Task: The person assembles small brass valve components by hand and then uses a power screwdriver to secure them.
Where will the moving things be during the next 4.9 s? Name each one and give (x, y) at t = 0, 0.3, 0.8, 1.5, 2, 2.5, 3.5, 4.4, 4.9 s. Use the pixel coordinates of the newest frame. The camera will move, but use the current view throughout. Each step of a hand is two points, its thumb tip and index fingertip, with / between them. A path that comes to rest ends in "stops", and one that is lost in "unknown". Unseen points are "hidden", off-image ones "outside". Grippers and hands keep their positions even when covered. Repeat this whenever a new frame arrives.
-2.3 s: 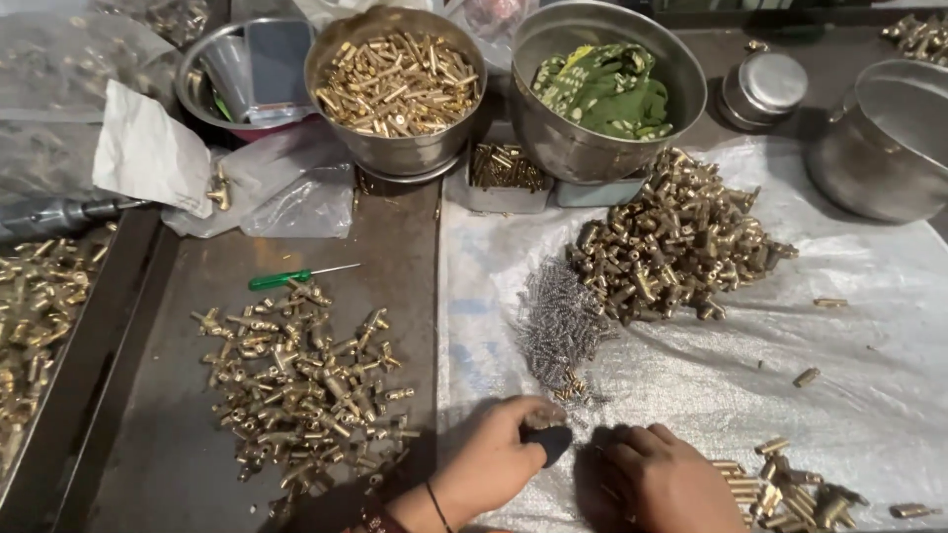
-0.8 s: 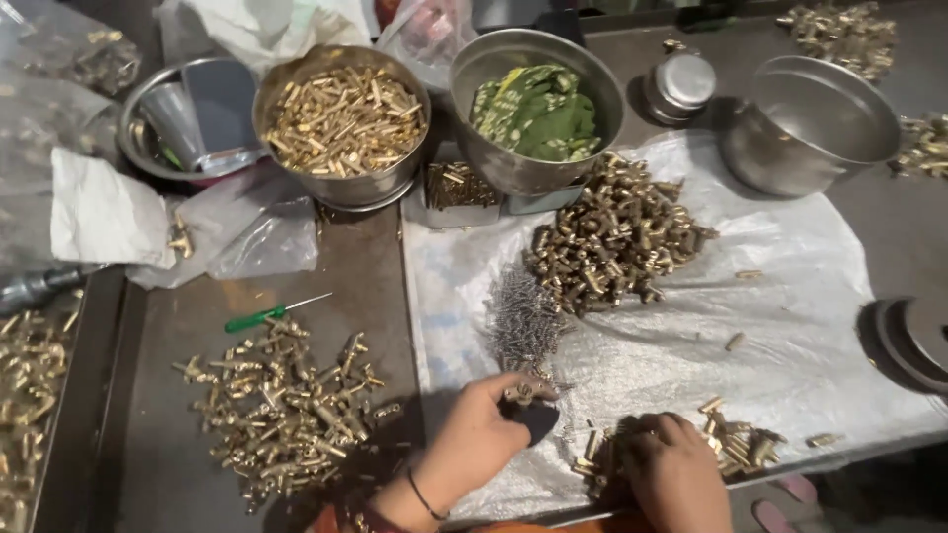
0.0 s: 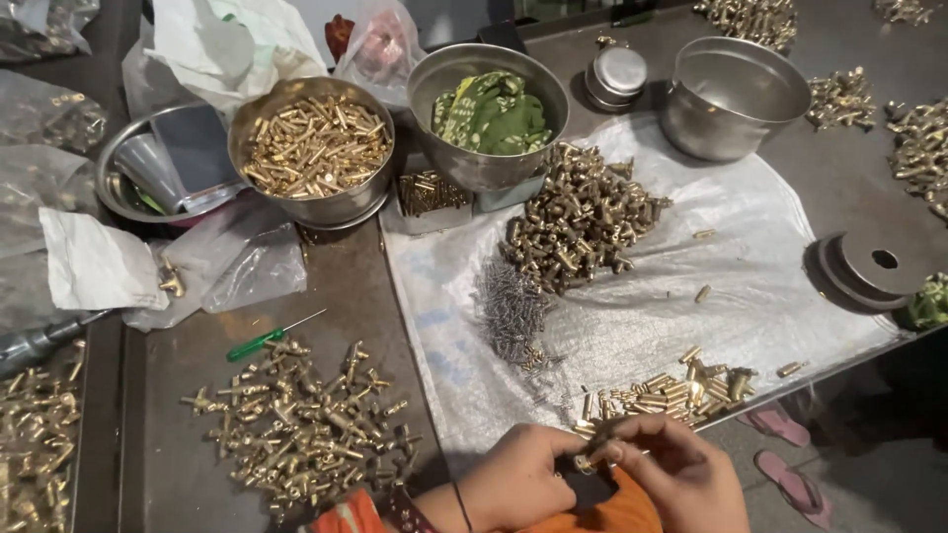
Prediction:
brass valve body: (587, 459) (541, 440) (530, 383) (539, 415) hidden hidden hidden hidden hidden
brass valve body: hidden hidden hidden hidden hidden hidden (535, 444) (541, 410) (538, 401)
left hand: (601, 485)/(595, 475) (550, 418)/(560, 434) (525, 358)/(547, 386) (531, 392)/(547, 401) (528, 411)/(534, 410) (552, 410)/(567, 356) (532, 459)/(548, 443) (533, 437)/(555, 408) (530, 434)/(560, 391)
right hand: (616, 454)/(615, 440) (629, 419)/(624, 406) (647, 400)/(641, 379) (565, 423)/(571, 403) (650, 380)/(654, 370) (622, 365)/(619, 350) (592, 396)/(589, 380) (591, 412)/(585, 387) (578, 414)/(574, 385)

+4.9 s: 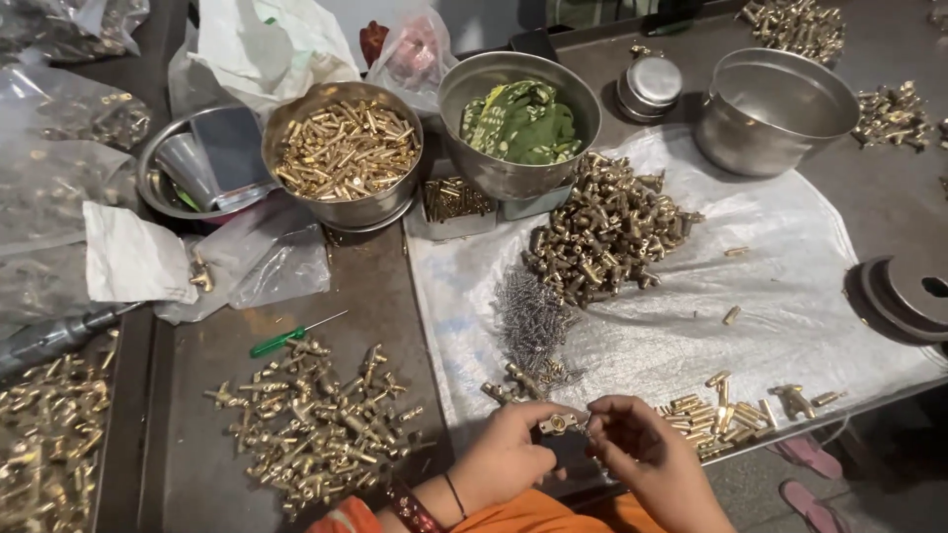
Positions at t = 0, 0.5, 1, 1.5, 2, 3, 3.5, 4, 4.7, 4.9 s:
brass valve body: (558, 425) (570, 440) (545, 434) (566, 454) (568, 485) (543, 441) (547, 468) hidden hidden hidden
brass valve body: (791, 400) (791, 400) (791, 400) (791, 400) (791, 400) (791, 400) (791, 400) (761, 405) (719, 413) (596, 420)
left hand: (549, 459)/(582, 417) (572, 461)/(579, 445) (553, 458)/(577, 440) (561, 482)/(580, 465) (574, 477)/(572, 488) (540, 410)/(555, 433) (547, 430)/(553, 457) (545, 431)/(543, 459) (543, 462)/(564, 443) (536, 453)/(558, 428)
right hand: (599, 442)/(597, 411) (587, 449)/(591, 431) (717, 377)/(736, 381) (608, 443)/(601, 426) (592, 468)/(588, 447) (568, 448)/(572, 432) (560, 469)/(568, 456) (781, 408)/(794, 387) (700, 419)/(695, 383) (585, 423)/(579, 392)

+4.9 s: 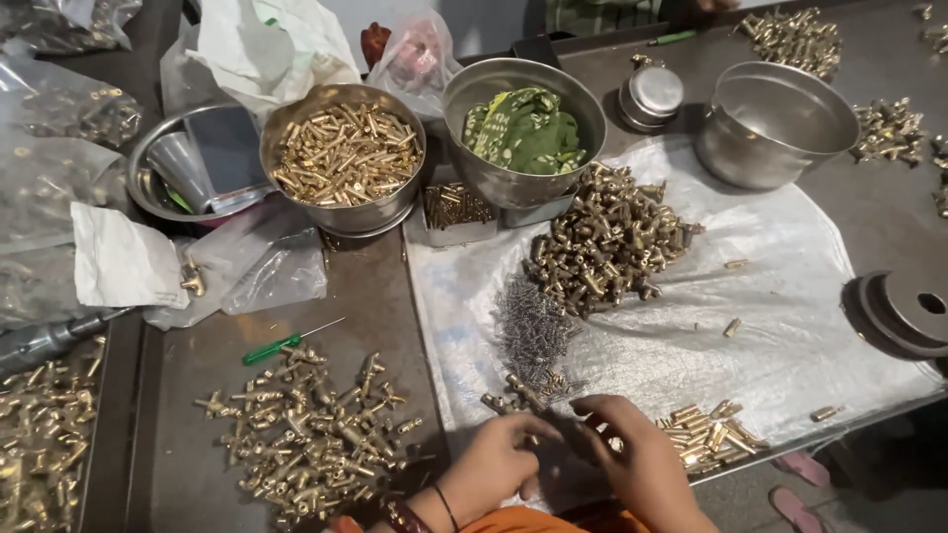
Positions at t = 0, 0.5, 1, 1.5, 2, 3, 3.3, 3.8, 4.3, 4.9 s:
brass valve body: (595, 432) (530, 435) (533, 450) (542, 437) (555, 462) (556, 464) (559, 475) (533, 445) (509, 418) (523, 435)
left hand: (534, 465)/(557, 439) (519, 470)/(544, 429) (538, 477)/(555, 456) (534, 468)/(556, 455) (550, 493)/(570, 479) (555, 494)/(559, 483) (555, 496)/(569, 480) (562, 454)/(563, 471) (507, 411)/(524, 442) (523, 414)/(535, 428)
right hand: (584, 435)/(579, 403) (569, 443)/(565, 419) (663, 419)/(668, 394) (696, 398)/(700, 389) (582, 450)/(575, 449) (577, 456)/(573, 452) (587, 453)/(581, 452) (575, 460)/(570, 436) (577, 403)/(568, 382) (551, 451)/(548, 429)

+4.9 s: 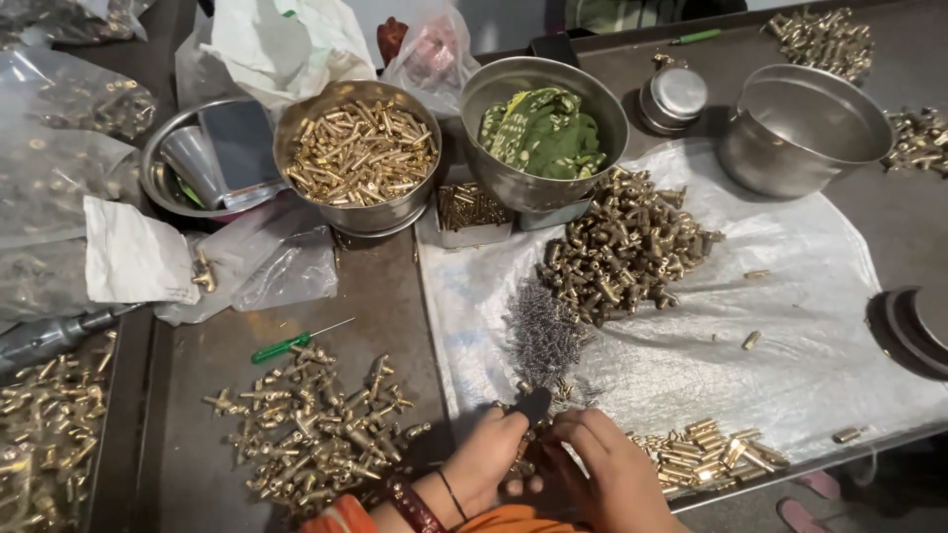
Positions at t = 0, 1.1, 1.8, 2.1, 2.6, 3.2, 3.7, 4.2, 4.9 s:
brass valve body: hidden hidden (546, 446) (558, 456) (554, 463) (558, 454) (570, 466) (568, 461) (570, 469)
left hand: (530, 417)/(542, 432) (551, 479)/(570, 460) (526, 474)/(550, 445) (544, 486)/(567, 459) (547, 492)/(566, 470) (545, 484)/(575, 459) (560, 498)/(582, 472) (559, 490)/(579, 470) (581, 502)/(585, 499)
right hand: (558, 458)/(556, 435) (634, 486)/(630, 456) (579, 452)/(574, 431) (578, 463)/(576, 452) (582, 470)/(585, 458) (639, 465)/(630, 435) (601, 454)/(595, 432) (603, 475)/(593, 440) (600, 483)/(596, 457)

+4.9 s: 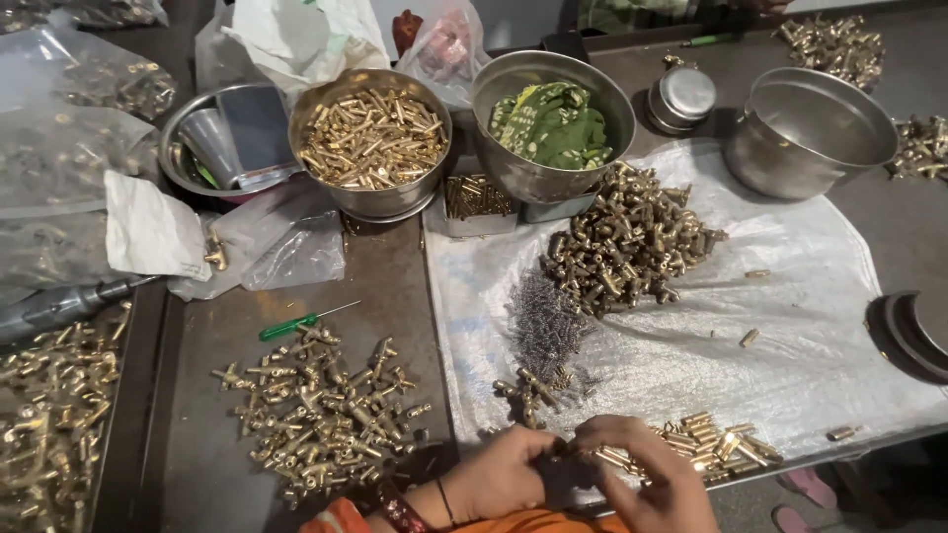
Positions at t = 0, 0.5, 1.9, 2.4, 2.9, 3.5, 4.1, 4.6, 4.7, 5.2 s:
grey power screwdriver: (44, 311) (44, 311) (44, 311) (22, 317) (44, 285) (838, 378) hidden hidden hidden (707, 464)
brass valve body: (563, 456) (508, 422) (540, 526) stops
left hand: (572, 483)/(576, 481) (516, 404)/(531, 436) (336, 358)/(336, 328) (83, 321)/(76, 288) (139, 295)/(155, 270) (633, 495)/(675, 450) (679, 511)/(682, 473) (658, 525)/(653, 507) (620, 505)/(629, 476) (514, 444)/(520, 432)
right hand: (591, 466)/(587, 441) (570, 382)/(568, 369) (625, 456)/(631, 450) unknown

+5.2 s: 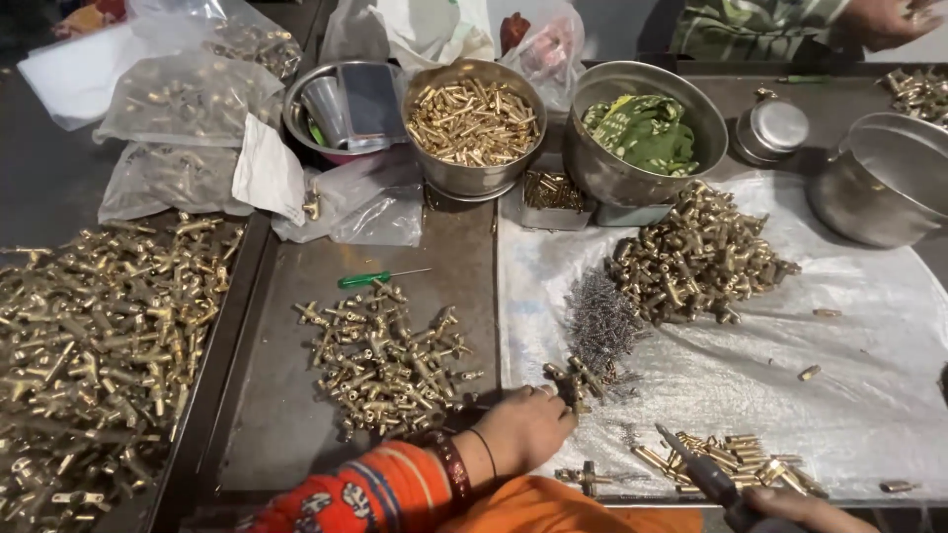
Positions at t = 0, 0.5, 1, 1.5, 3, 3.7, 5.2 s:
grey power screwdriver: (736, 503) (693, 510) (694, 514) (696, 520) outside (700, 518) (733, 523)
brass valve body: (553, 425) (564, 434) (562, 448) (569, 462) hidden hidden hidden
brass valve body: hidden hidden hidden hidden (587, 429) (567, 428) (580, 452)
left hand: (551, 433)/(558, 424) (577, 393)/(593, 426) (577, 392)/(595, 427) (580, 434)/(614, 446) (542, 399)/(556, 382) (580, 386)/(597, 431) (595, 406)/(622, 440)
right hand: (881, 527)/(849, 492) (744, 519)/(693, 513) (740, 516)/(699, 507) (740, 519)/(706, 510) outside/(735, 507) (750, 528)/(727, 511) (776, 511)/(753, 496)

